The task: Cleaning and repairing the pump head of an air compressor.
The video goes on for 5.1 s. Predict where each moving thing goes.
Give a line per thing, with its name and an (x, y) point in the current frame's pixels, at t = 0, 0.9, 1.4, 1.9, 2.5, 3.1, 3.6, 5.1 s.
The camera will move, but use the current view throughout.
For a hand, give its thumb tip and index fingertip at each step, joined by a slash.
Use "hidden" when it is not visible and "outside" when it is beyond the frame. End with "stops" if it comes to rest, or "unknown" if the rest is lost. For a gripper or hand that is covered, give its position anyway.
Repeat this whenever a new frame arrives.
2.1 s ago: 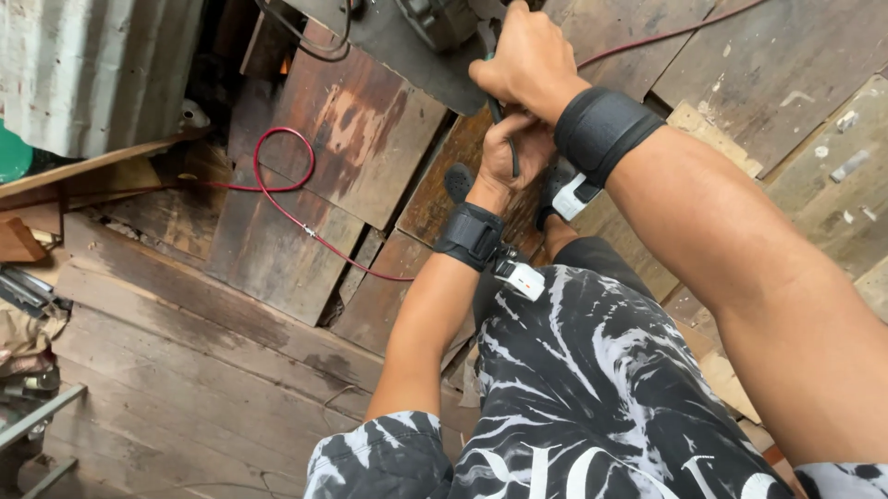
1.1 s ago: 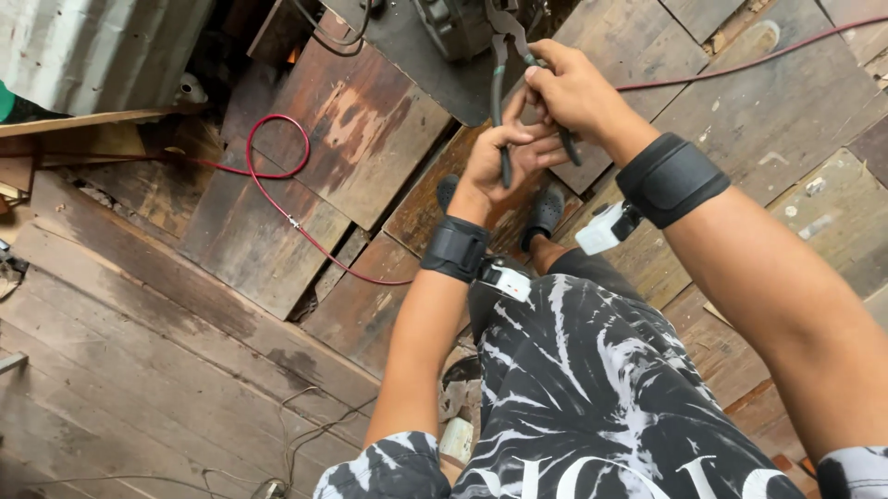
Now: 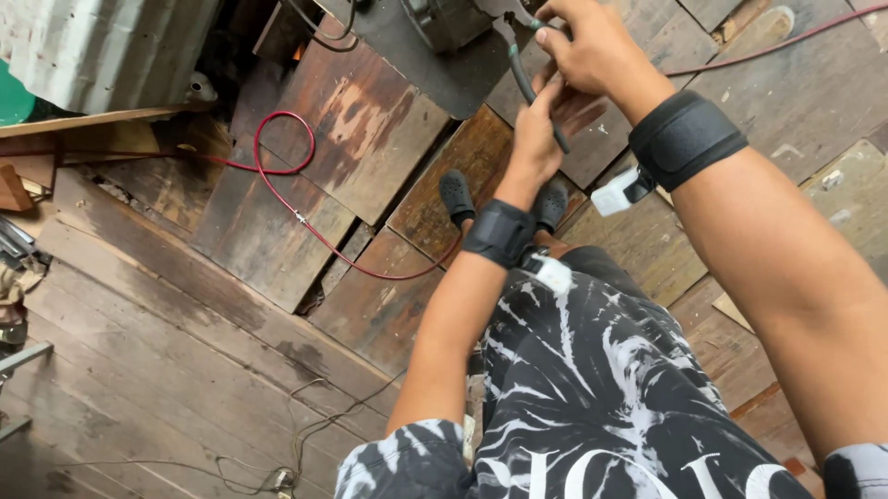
large pliers with dark green handles: (518, 50) (490, 64) (508, 70) (487, 80) (509, 80) (508, 84) (486, 80) (560, 61)
left hand: (551, 84)/(555, 58) (454, 105)/(449, 85) (462, 86)/(463, 66) (447, 101)/(455, 90) (475, 76)/(507, 134) (483, 106)/(513, 129) (462, 112)/(504, 122) (579, 118)/(583, 111)
right hand: (540, 33)/(541, 19) (510, 96)/(509, 109) (512, 99)/(506, 110) (496, 95)/(489, 120) (515, 96)/(490, 117) (519, 98)/(498, 125) (507, 88)/(496, 114) (640, 19)/(618, 8)

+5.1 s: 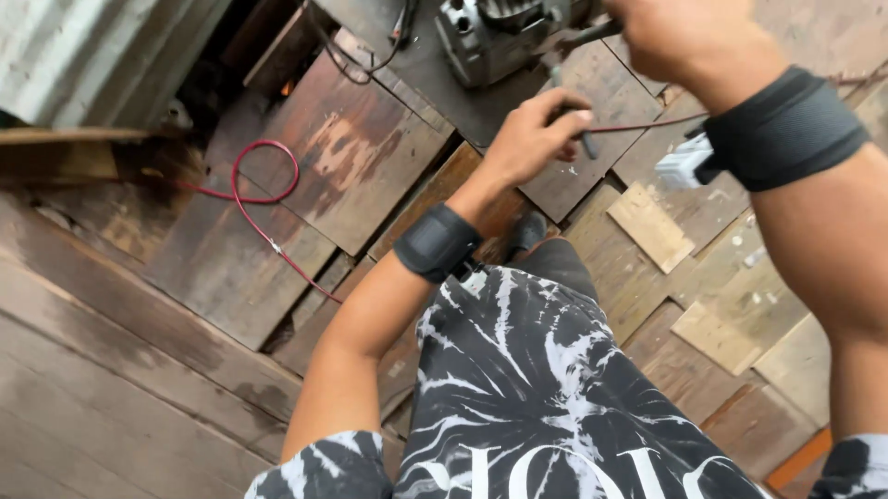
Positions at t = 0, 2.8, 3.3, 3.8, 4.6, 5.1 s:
large pliers with dark green handles: (562, 58) (577, 70) (641, 118) (647, 99) (670, 111) (691, 119)
left hand: (576, 112)/(580, 109) outside unknown
right hand: (638, 27)/(618, 16) (598, 158)/(617, 43) (651, 165)/(664, 115) (665, 134)/(669, 117) (681, 138)/(651, 156) (700, 144)/(658, 184)

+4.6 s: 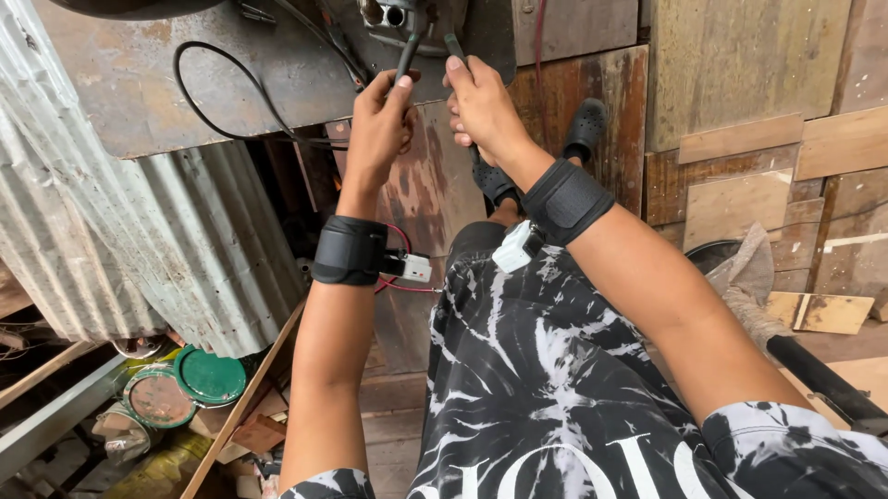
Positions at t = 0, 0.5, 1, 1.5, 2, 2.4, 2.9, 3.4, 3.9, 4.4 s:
large pliers with dark green handles: (431, 44) (423, 50) (419, 63) (389, 76) (390, 47) (372, 39) (374, 3) (395, 59) (368, 34) (365, 24)
left hand: (404, 79)/(414, 78) (386, 66)/(403, 107) (385, 82)/(393, 124) (371, 107)/(393, 142) (386, 81)/(424, 96) (354, 72)/(388, 102) (343, 20)/(357, 73) (370, 84)/(390, 129) (373, 61)/(414, 76) (360, 61)/(395, 82)
right hand: (453, 60)/(451, 84) (446, 63)/(450, 109) (441, 79)/(436, 123) (421, 82)/(438, 122) (407, 33)/(443, 62) (396, 43)/(422, 82) (402, 15)/(408, 66) (418, 67)/(436, 103) (391, 12)/(430, 31) (390, 14)/(424, 45)

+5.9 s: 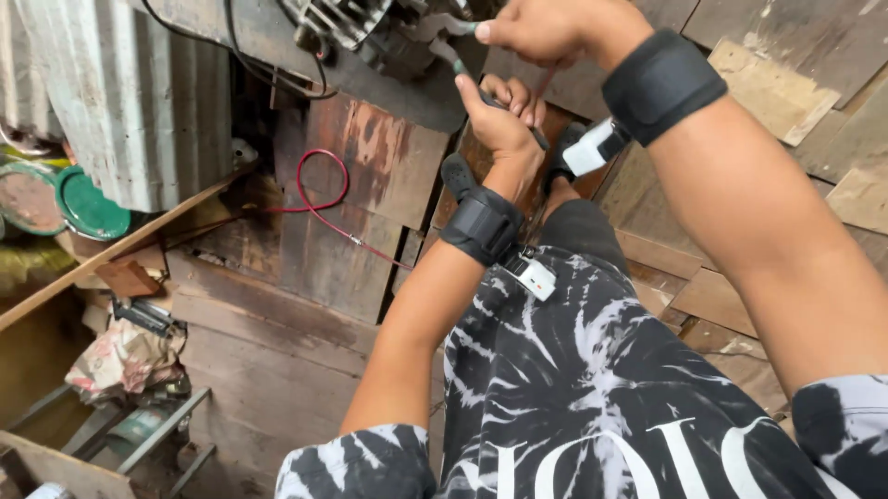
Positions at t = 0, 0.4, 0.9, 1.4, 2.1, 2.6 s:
large pliers with dark green handles: (459, 47) (470, 43) (522, 51) (511, 54) (455, 23) (505, 35)
left hand: (453, 81)/(499, 106) (447, 80)/(484, 107) (476, 57)/(478, 110) (475, 62)/(483, 110) (457, 53)/(506, 61) (480, 78)/(508, 103)
right hand: (481, 31)/(502, 58) (502, 42)/(522, 80) (548, 74)/(543, 117) (532, 69)/(527, 111) outside/(516, 17) (536, 51)/(543, 94)

